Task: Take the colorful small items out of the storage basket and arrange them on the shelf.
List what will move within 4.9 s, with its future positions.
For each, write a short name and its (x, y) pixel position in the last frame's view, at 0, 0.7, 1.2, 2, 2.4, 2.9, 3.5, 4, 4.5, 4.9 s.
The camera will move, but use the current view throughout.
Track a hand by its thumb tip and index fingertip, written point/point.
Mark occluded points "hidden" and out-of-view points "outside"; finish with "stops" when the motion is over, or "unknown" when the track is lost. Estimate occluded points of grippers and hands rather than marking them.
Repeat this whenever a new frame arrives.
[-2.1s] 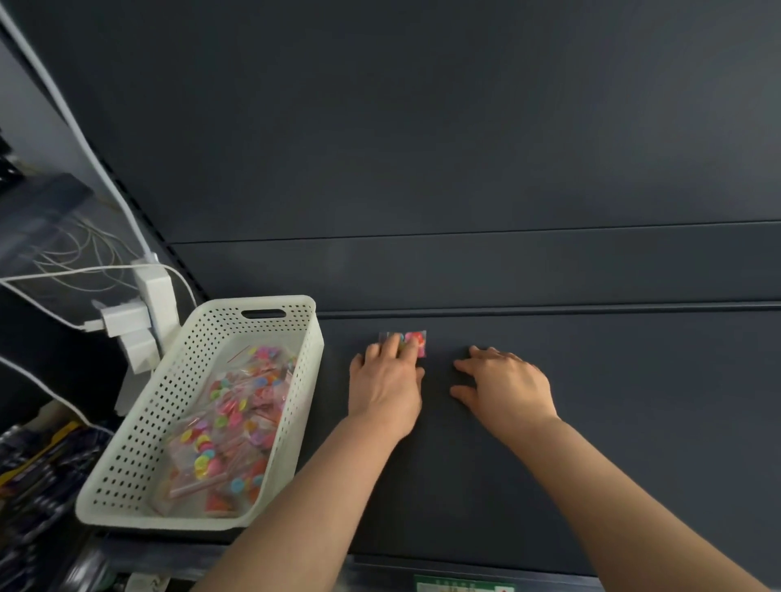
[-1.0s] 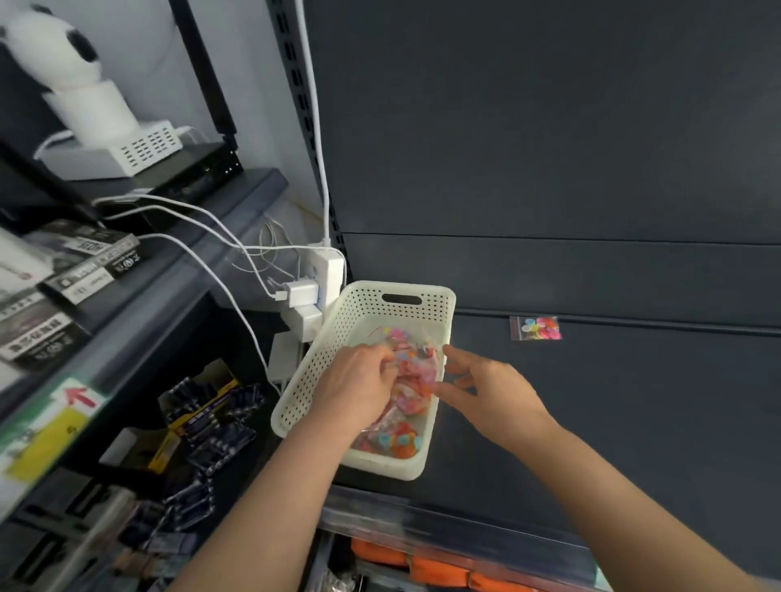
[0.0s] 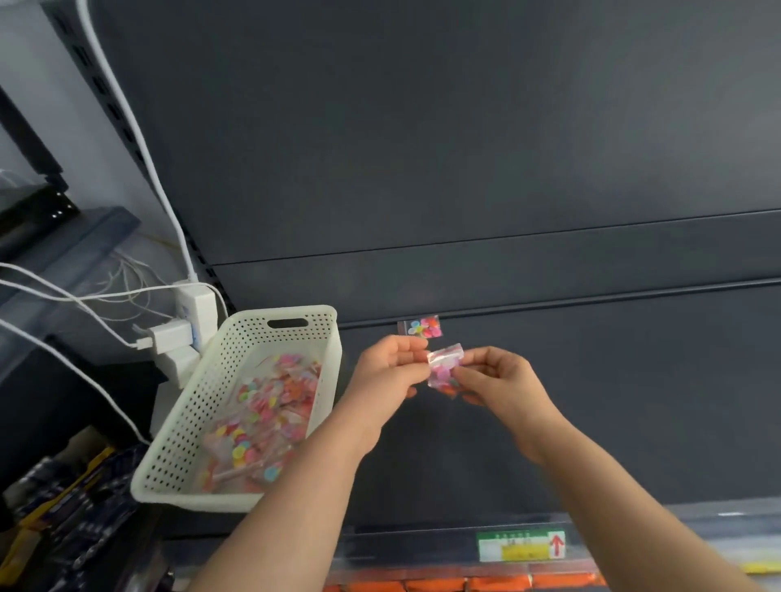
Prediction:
small bag of colorful buttons: (444, 365) (441, 372) (445, 370) (425, 344) stops
small bag of colorful buttons: hidden hidden hidden hidden hidden (298, 376) (326, 339) (426, 362) (440, 371) (435, 367)
left hand: (430, 366)/(431, 345) (418, 362)/(424, 364) (422, 366)/(428, 367) (407, 336)/(396, 339) (384, 328)/(383, 328) (293, 358)/(291, 364) (305, 330)/(299, 315) (411, 365)/(413, 359) (423, 366)/(425, 363) (416, 368)/(419, 366)
right hand: (450, 374)/(451, 369) (455, 371)/(454, 367) (453, 372)/(453, 367) (443, 325)/(448, 319) (423, 335)/(412, 331) (340, 370)/(317, 356) (334, 360)/(337, 350) (439, 358)/(431, 361) (451, 362)/(449, 368) (441, 378)/(442, 361)

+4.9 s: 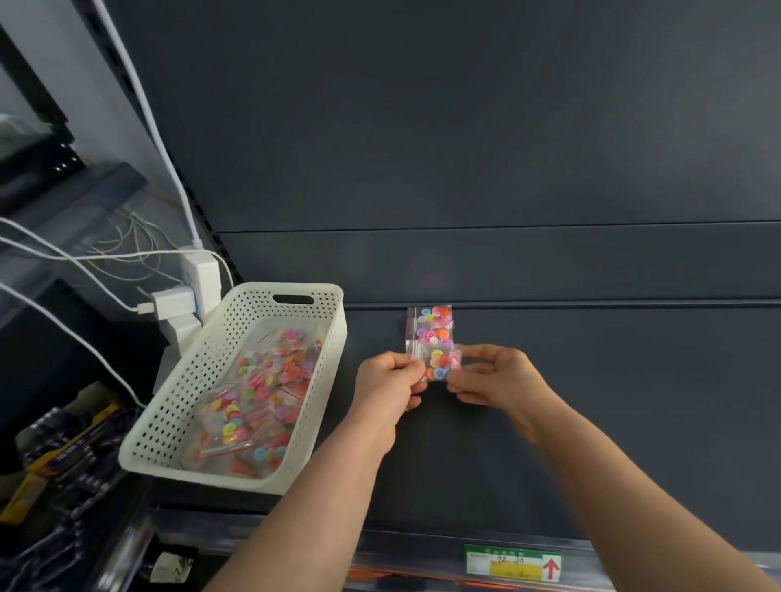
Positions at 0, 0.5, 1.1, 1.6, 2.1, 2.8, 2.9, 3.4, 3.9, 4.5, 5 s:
small bag of colorful buttons: hidden hidden hidden hidden hidden hidden (282, 385) (369, 349) (444, 380) (434, 386) (433, 369)
left hand: (419, 361)/(422, 359) (412, 358)/(419, 360) (411, 336)/(392, 334) (262, 356)/(266, 351) (268, 382)/(270, 378) (286, 395)/(300, 388) (288, 401)/(293, 394) (376, 338)/(368, 348) (420, 361)/(419, 372) (413, 374)/(413, 381) (414, 362)/(411, 381)
right hand: (443, 376)/(447, 357) (448, 372)/(450, 368) (445, 348)/(460, 334) (347, 351)/(341, 349) (303, 374)/(310, 369) (340, 380)/(327, 365) (349, 377)/(337, 361) (378, 348)/(378, 349) (473, 356)/(451, 359) (456, 374)/(462, 365) (457, 348)/(455, 333)

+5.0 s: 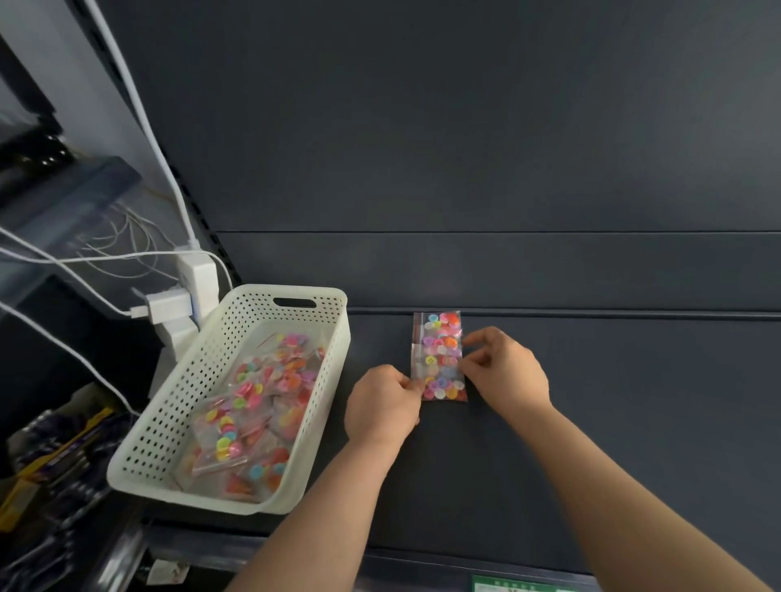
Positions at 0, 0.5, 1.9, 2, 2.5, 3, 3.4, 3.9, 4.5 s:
small bag of colorful buttons: hidden hidden (347, 401) (385, 399) (443, 422) (441, 407) (430, 419) stops
small bag of colorful buttons: hidden hidden hidden hidden hidden hidden hidden (246, 468) (319, 393)
left hand: (421, 373)/(416, 393) (374, 354)/(370, 361) (349, 369)/(358, 373) (382, 378)/(384, 381) (415, 407)/(418, 415) (417, 394)/(410, 410) (320, 359)/(323, 371) (272, 448)/(249, 443) (315, 363)/(315, 368)
right hand: (466, 360)/(464, 344) (442, 353)/(427, 343) (369, 386)/(363, 398) (401, 395)/(398, 404) (460, 407)/(460, 405) (461, 388)/(468, 380) (414, 368)/(400, 360) (291, 402)/(300, 386) (358, 381)/(346, 388)

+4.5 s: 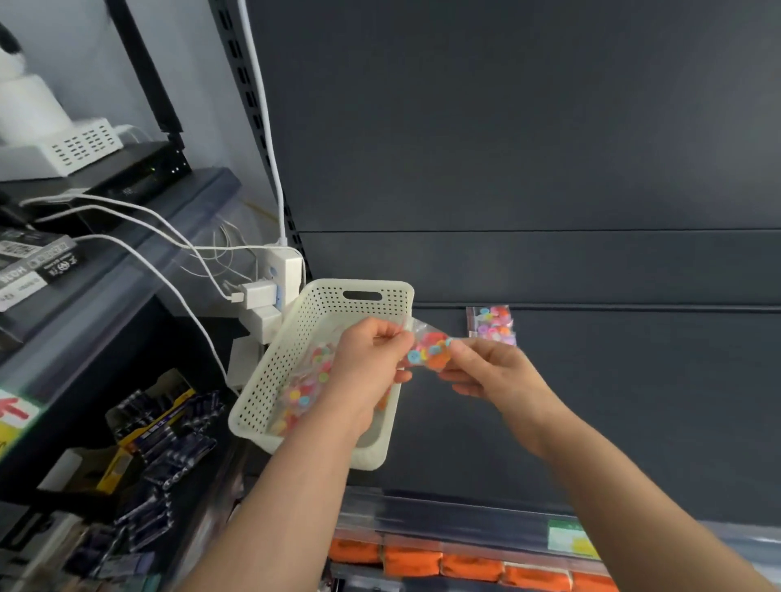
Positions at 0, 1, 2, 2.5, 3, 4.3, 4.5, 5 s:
small bag of colorful buttons: (428, 347) (513, 402) stops
small bag of colorful buttons: hidden hidden (331, 397) (379, 358) (518, 427) (527, 438) stops
small bag of colorful buttons: hidden hidden hidden hidden hidden hidden (318, 387) (354, 338)
left hand: (407, 333)/(407, 337) (491, 389)/(481, 402) (352, 385)/(342, 376) (367, 346)/(367, 350) (470, 417)/(478, 422) (313, 386)/(315, 377) (308, 399)/(321, 382) (347, 336)/(352, 338)
right hand: (450, 345)/(435, 354) (526, 390)/(532, 395) (378, 377)/(386, 358) (420, 350)/(405, 339) (533, 405)/(532, 401) (391, 373)/(389, 359) (379, 382)/(386, 371) (391, 378)/(395, 356)

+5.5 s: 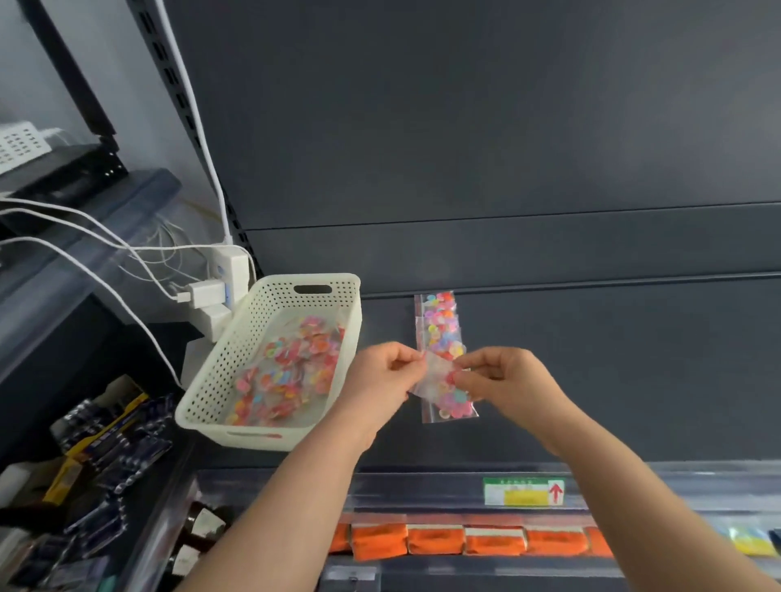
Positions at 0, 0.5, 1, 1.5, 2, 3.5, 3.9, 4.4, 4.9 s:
white perforated plastic basket: (277, 360) (277, 360) (277, 360) (277, 360) (277, 360) (277, 360) (277, 360) (286, 363) (378, 319)
small bag of colorful buttons: (439, 381) (456, 425) stops
small bag of colorful buttons: hidden hidden hidden (287, 363) (312, 326) (454, 441) stops
left hand: (426, 359)/(429, 361) (430, 411)/(426, 428) (409, 366)/(400, 373) (287, 363)/(289, 353) (291, 315)/(300, 323) (445, 432)/(422, 419) (387, 359)/(381, 356) (256, 374)/(228, 357) (345, 314)/(321, 286)
right hand: (451, 378)/(451, 373) (466, 405)/(475, 393) (451, 372)/(451, 361) (339, 359)/(337, 348) (340, 361)/(340, 342) (465, 427)/(479, 412) (445, 368)/(440, 363) (318, 366)/(333, 352) (440, 327)/(433, 337)

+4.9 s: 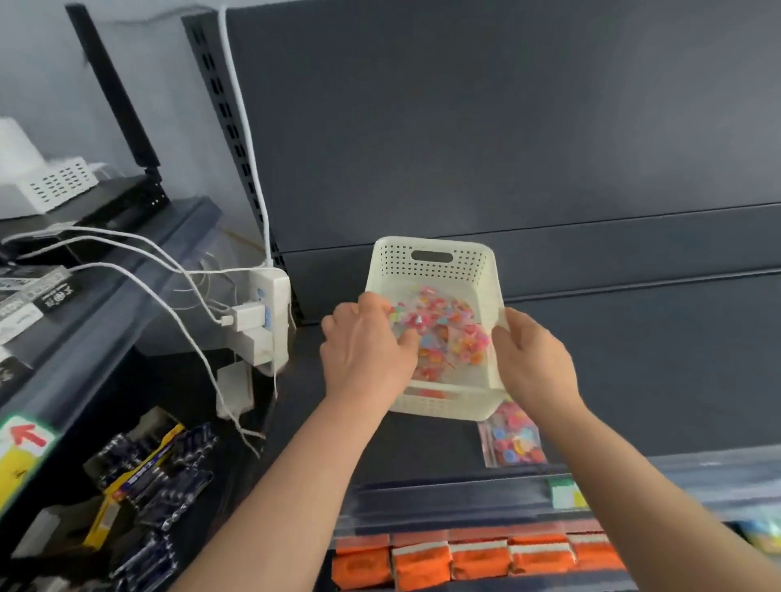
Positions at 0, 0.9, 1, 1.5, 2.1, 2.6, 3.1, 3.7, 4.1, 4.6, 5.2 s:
white perforated plastic basket: (433, 328) (780, 326) outside outside stops
small bag of colorful buttons: hidden hidden hidden hidden outside (658, 320) (635, 323) (613, 326) (586, 300) (583, 290) (625, 290)
left hand: (412, 322)/(384, 296) outside/(738, 307) outside/(758, 305) (723, 307)/(694, 296) (709, 285)/(710, 289) (621, 320)/(621, 323) (609, 328)/(603, 330) (586, 330)/(578, 312) (564, 333)/(573, 303) (563, 317)/(570, 294) (774, 287)/(755, 279)
right hand: (504, 330)/(495, 341) outside outside outside (734, 286)/(731, 294) (645, 330)/(632, 312) (622, 327)/(618, 315) (624, 329)/(617, 309) (621, 344)/(615, 320) (624, 345)/(617, 323) outside

